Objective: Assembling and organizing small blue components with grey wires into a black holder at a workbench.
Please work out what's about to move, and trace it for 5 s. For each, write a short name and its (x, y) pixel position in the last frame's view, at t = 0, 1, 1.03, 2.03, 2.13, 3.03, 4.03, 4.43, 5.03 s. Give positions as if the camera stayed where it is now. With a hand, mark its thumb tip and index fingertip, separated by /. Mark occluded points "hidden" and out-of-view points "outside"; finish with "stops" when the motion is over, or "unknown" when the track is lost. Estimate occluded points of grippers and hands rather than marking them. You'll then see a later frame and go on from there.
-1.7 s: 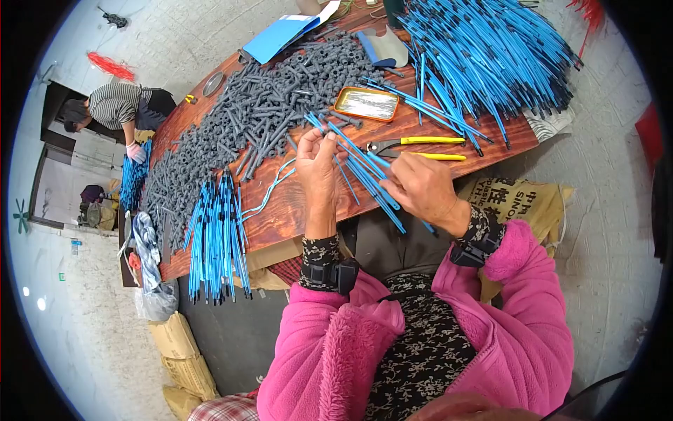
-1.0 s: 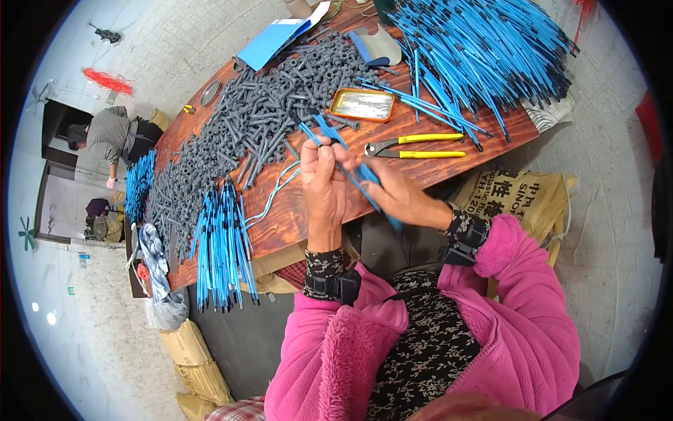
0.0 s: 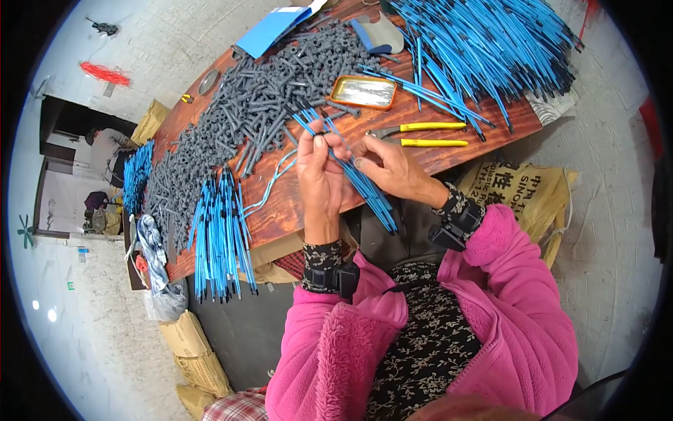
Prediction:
bundle of blue ribs with black tips: (349, 171) (357, 165) (358, 164) (349, 170) (349, 170) (350, 173) (357, 213) stops
left hand: (314, 139)/(319, 122) (322, 146)/(330, 135) (321, 145)/(329, 133) (327, 133)/(325, 134) (326, 135)/(325, 136) (320, 136)/(317, 132) (340, 182)/(344, 176) stops
right hand: (364, 162)/(365, 157) (351, 187)/(353, 163) (351, 185)/(353, 166) (356, 160)/(358, 162) (355, 162)/(357, 161) (346, 172)/(338, 173) (361, 209)/(358, 235) (361, 235)/(357, 229) (368, 216)/(358, 224)

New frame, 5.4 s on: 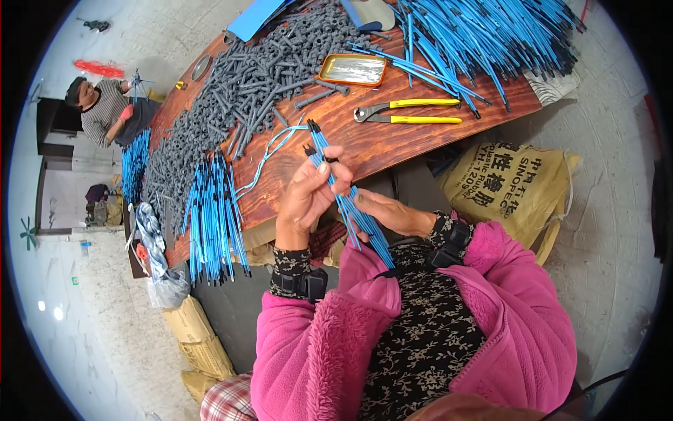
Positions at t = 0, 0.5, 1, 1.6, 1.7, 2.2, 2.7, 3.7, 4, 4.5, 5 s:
bundle of blue ribs with black tips: (346, 198) (337, 162) (339, 157) (342, 162) (343, 162) (344, 160) (344, 158) (333, 163) (333, 179) (331, 147) (330, 156)
blue folding rib with black joints: (420, 71) (420, 71) (411, 57) (363, 133) (368, 134) (365, 126) (355, 119) (356, 143) hidden hidden hidden
left hand: (325, 167)/(336, 155) (312, 130)/(314, 119) (316, 127)/(320, 119) (325, 116)/(321, 113) (326, 116)/(321, 113) (330, 117)/(323, 106) (327, 125)/(316, 108) (313, 121)/(320, 117) (314, 192)/(320, 183) (297, 116)/(298, 107) (282, 124)/(293, 121)
right hand: (357, 198)/(344, 208) (387, 150)/(393, 142) (438, 73)/(443, 73) (399, 148)/(398, 149) (398, 150)/(394, 150) (391, 151)/(386, 152) (379, 156)/(388, 141) (364, 155)/(373, 135) (350, 204)/(331, 162) (412, 81)/(416, 78) (418, 49)/(428, 55)

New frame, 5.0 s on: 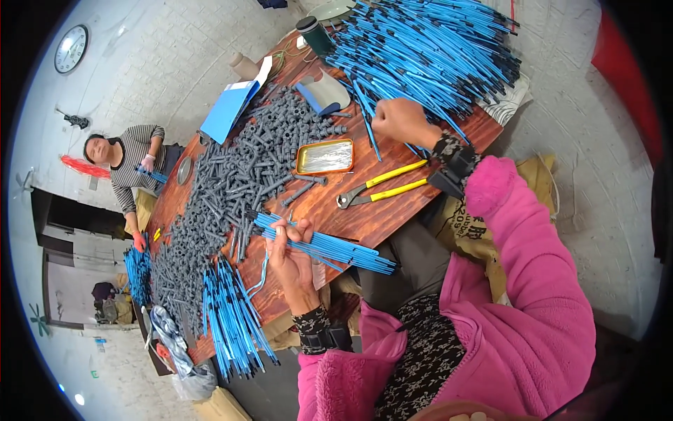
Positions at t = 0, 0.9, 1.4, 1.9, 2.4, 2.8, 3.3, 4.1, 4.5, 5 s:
bundle of blue ribs with black tips: (324, 246) (323, 245) (321, 236) (323, 239) (320, 246) (315, 240) (316, 260) (328, 243) (329, 239) (324, 246)
blue folding rib with black joints: (368, 108) (341, 83) (303, 200) (309, 211) (330, 196) (319, 219) (330, 240) (321, 218) (320, 217) hidden
left hand: (274, 228)/(283, 222) (272, 224)/(280, 218) (270, 214)/(275, 205) (269, 216)/(268, 207) (274, 219)/(275, 206) (269, 224)/(273, 208) (286, 242)/(294, 231) (288, 221)/(305, 214) (284, 214)/(298, 200) (302, 232)/(314, 211)
right hand: (376, 116)/(387, 118) (373, 102)/(364, 113) (347, 203)/(352, 208) (356, 221)/(364, 224) (373, 211)/(376, 214) (360, 230)/(361, 232) (369, 275)/(360, 257) (340, 224)/(330, 212) (338, 226)/(342, 216) (331, 232)/(332, 199)

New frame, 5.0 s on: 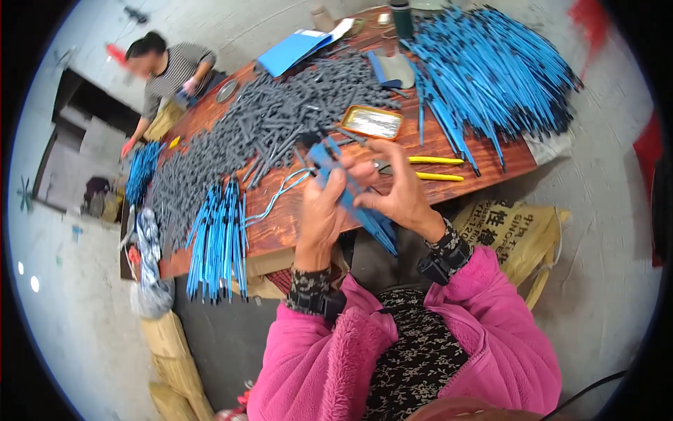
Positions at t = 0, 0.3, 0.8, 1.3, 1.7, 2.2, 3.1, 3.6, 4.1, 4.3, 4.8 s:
bundle of blue ribs with black tips: (349, 195) (352, 200) (346, 206) (349, 203) (344, 190) (341, 191) (347, 196) (381, 230) (348, 203) stops
blue folding rib with black joints: hidden hidden (479, 124) (413, 109) (366, 162) (359, 171) (370, 183) hidden hidden hidden hidden
blue folding rib with black joints: hidden hidden hidden hidden hidden hidden hidden hidden hidden (443, 108) (433, 94)
left hand: (337, 171)/(353, 160) (336, 173)/(347, 172) (321, 161)/(328, 159) (321, 159)/(327, 156) (320, 151)/(320, 148) (315, 153)/(315, 151) (320, 153)/(322, 150) (376, 208)/(385, 192) (340, 177)/(345, 171) (332, 175)/(334, 168) (324, 176)/(330, 167)
right hand: (360, 185)/(372, 156) (350, 230)/(343, 210) (487, 134)/(494, 130) (465, 141)/(463, 146) (423, 187)/(422, 191) (406, 206)/(409, 210) (404, 218)/(409, 219) (384, 261)/(374, 223) (425, 152)/(433, 151) (448, 120)/(459, 116) (451, 110)/(460, 114)

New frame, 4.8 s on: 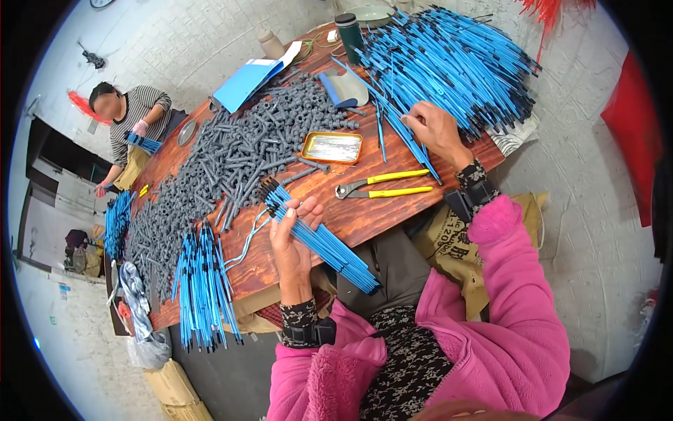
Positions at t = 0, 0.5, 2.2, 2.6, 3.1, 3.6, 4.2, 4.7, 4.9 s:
blue folding rib with black joints: (389, 107) (389, 117) (344, 145) (336, 193) (328, 193) (326, 198) (319, 218) (329, 208) (332, 210)
left hand: (292, 213)/(296, 202) (297, 210)/(295, 203) (293, 207)/(289, 203) (281, 197)/(286, 190) (284, 200)/(284, 194) (289, 203)/(289, 189) (278, 206)/(282, 196) (288, 207)/(296, 199) (295, 212)/(300, 202)
right hand: (410, 120)/(419, 123) (432, 147)/(438, 151) (404, 159)/(402, 166) (396, 193)/(399, 197) (389, 209)/(388, 208) (384, 222)/(386, 222) (364, 252)/(355, 259) (379, 242)/(374, 224) (375, 247)/(372, 231)

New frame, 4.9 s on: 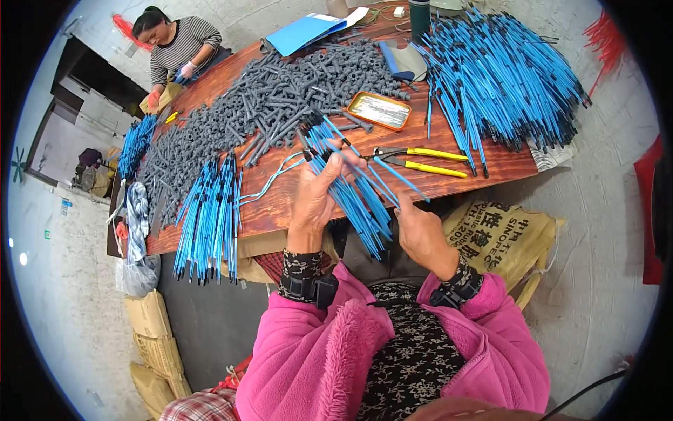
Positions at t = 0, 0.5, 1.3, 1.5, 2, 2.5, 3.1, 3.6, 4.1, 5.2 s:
bundle of blue ribs with black tips: (346, 187) (364, 208) (348, 185) (352, 185) (354, 190) (353, 188) (349, 189) (354, 191) (352, 186) (349, 190)
left hand: (333, 155)/(340, 147) (359, 193)/(364, 175) (351, 155)/(350, 142) (362, 162)/(363, 148) (366, 165)/(366, 156) (365, 162)/(364, 155) (361, 166)/(362, 158) (364, 171)/(368, 160) (352, 164)/(355, 155) (334, 150)/(338, 144)
right hand: (398, 216)/(399, 198) (359, 243)/(350, 209) (476, 111)/(483, 105) (380, 135)/(377, 132) (351, 147)/(356, 147) (347, 135)/(356, 135) (342, 129)/(335, 125) (345, 145)/(333, 134) (407, 119)/(400, 108) (449, 133)/(446, 140)

